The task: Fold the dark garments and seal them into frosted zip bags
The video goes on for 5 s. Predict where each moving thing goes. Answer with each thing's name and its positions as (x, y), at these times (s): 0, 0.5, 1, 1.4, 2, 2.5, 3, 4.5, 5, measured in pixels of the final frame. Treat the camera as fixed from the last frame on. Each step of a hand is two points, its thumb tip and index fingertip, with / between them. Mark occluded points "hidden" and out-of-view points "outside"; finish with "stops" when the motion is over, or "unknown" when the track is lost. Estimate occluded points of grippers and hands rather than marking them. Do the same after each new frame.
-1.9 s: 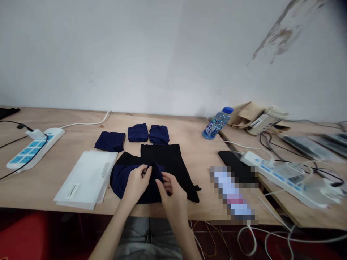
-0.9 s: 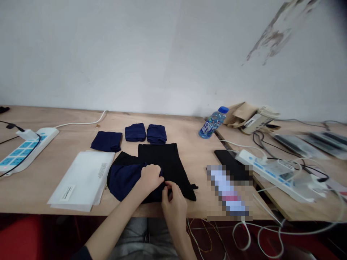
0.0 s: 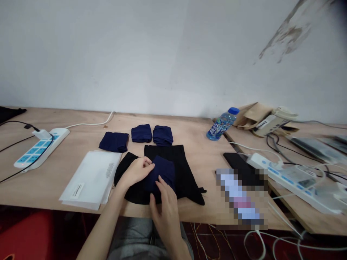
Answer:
navy garment: (160, 176) (165, 173) (164, 175) (164, 176) (164, 176) (164, 172) (179, 164) (185, 137) (185, 137)
black garment: (179, 175) (179, 175) (179, 175) (179, 175) (179, 175) (179, 175) (179, 175) (179, 175) (163, 187)
left hand: (153, 165)/(152, 167) (167, 174)/(175, 169) (166, 173)/(170, 161) (161, 174)/(162, 160) (160, 174)/(161, 160) (159, 174)/(159, 160) (148, 172)/(150, 162) (129, 202)/(135, 194) (120, 206)/(124, 199)
right hand: (154, 195)/(156, 181) (174, 188)/(168, 185) (177, 177)/(175, 170) (171, 175)/(172, 169) (167, 173)/(170, 168) (164, 173)/(166, 163) (186, 160)/(190, 152) (193, 205)/(190, 194) (214, 215)/(209, 205)

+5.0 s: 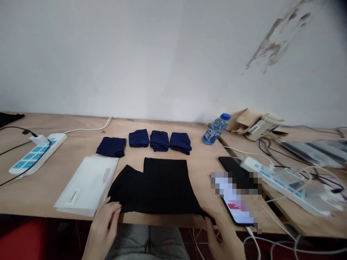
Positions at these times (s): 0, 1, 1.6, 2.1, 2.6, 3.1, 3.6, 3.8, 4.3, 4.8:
black garment: (157, 189) (159, 173) (158, 174) (155, 175) (152, 172) (145, 173) (159, 178) (154, 168) (154, 172) (153, 175)
left hand: (116, 211)/(120, 204) (152, 174)/(151, 162) (150, 178)/(150, 164) (146, 173)/(148, 164) (149, 168)/(151, 168) (179, 169)/(168, 172) (168, 161)/(163, 168) (144, 160)/(141, 166) (153, 168)/(156, 160) (145, 174)/(144, 162)
right hand: (208, 218)/(204, 208) (176, 169)/(175, 161) (187, 181)/(191, 182) (178, 174)/(178, 168) (162, 182)/(158, 178) (170, 179)/(171, 182) (168, 177)/(168, 172) (143, 183)/(141, 174) (154, 182)/(152, 173) (160, 172)/(161, 169)

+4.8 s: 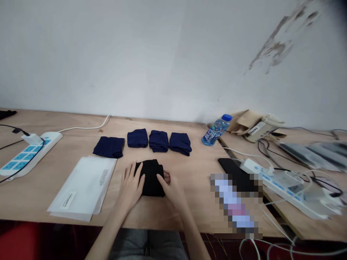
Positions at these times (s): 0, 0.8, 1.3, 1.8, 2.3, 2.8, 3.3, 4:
black garment: (152, 178) (157, 175) (157, 127) (159, 136) (161, 137) stops
frosted zip bag: (83, 186) (83, 186) (83, 186) (83, 186) (83, 186) (83, 184) (89, 183) (154, 177)
left hand: (143, 177)/(143, 163) (137, 179)/(135, 167) (137, 179)/(135, 168) (137, 179)/(135, 168) (131, 181)/(133, 174) (107, 189)/(99, 181) (101, 191)/(102, 184) (147, 189)/(152, 182)
right hand: (160, 174)/(161, 171) (166, 170)/(164, 163) (163, 127)/(165, 122) (165, 136)/(168, 128) (160, 186)/(157, 184) (160, 187)/(156, 185) (160, 187)/(156, 185) (161, 207)/(154, 193)

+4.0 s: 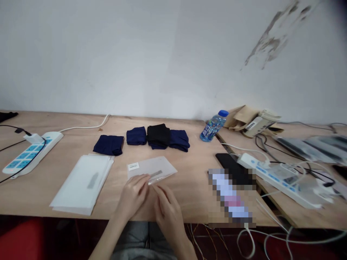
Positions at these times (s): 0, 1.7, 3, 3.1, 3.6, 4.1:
frosted zip bag: (152, 170) (155, 164) (150, 166) (151, 166) (147, 161) (147, 162)
navy garment: (109, 144) (109, 144) (130, 128) (143, 136) (159, 193) (159, 197)
left hand: (145, 182)/(151, 176) (143, 181)/(149, 177) (143, 181)/(150, 173) (142, 181)/(149, 172) (139, 172)/(144, 165) (139, 175)/(145, 176)
right hand: (159, 199)/(153, 186) (127, 152)/(126, 152) (138, 136)/(136, 129) (151, 142)/(149, 137) (172, 206)/(164, 191) (173, 192)/(170, 181)

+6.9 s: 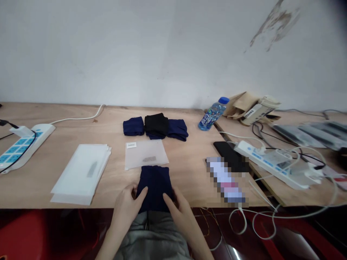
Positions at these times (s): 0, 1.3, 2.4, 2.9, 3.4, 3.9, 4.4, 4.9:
navy garment: (155, 188) (148, 191) (149, 187) (150, 182) (149, 180) (149, 177) stops
left hand: (145, 187)/(140, 194) (139, 166)/(140, 161) (135, 167)/(143, 161) (129, 169)/(143, 159) (135, 170)/(147, 161) (133, 173)/(147, 164) stops
right hand: (165, 191)/(163, 187) (154, 178)/(149, 174) (155, 172)/(150, 167) (157, 167)/(153, 162) (156, 164)/(152, 160) (156, 161)/(155, 161) (162, 173)/(154, 164) (156, 173)/(158, 161)

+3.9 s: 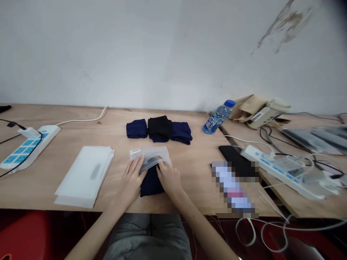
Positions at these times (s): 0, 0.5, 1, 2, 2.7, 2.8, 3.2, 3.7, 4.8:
navy garment: (152, 181) (154, 180) (153, 179) (156, 172) (154, 174) (154, 174) (153, 174) (153, 176) (154, 172)
left hand: (136, 177)/(150, 168) (136, 179)/(151, 165) (137, 179)/(151, 166) (144, 180)/(145, 166) (138, 174)/(141, 167) (139, 172)/(141, 166) (138, 174)/(140, 167) (144, 185)/(142, 167) (138, 176)/(142, 173)
right hand: (159, 165)/(158, 165) (165, 178)/(157, 169) (159, 177)/(161, 165) (170, 177)/(165, 160) (166, 185)/(163, 162) (167, 186)/(162, 161) (171, 180)/(161, 163) (174, 178)/(163, 166) (167, 175)/(164, 167)

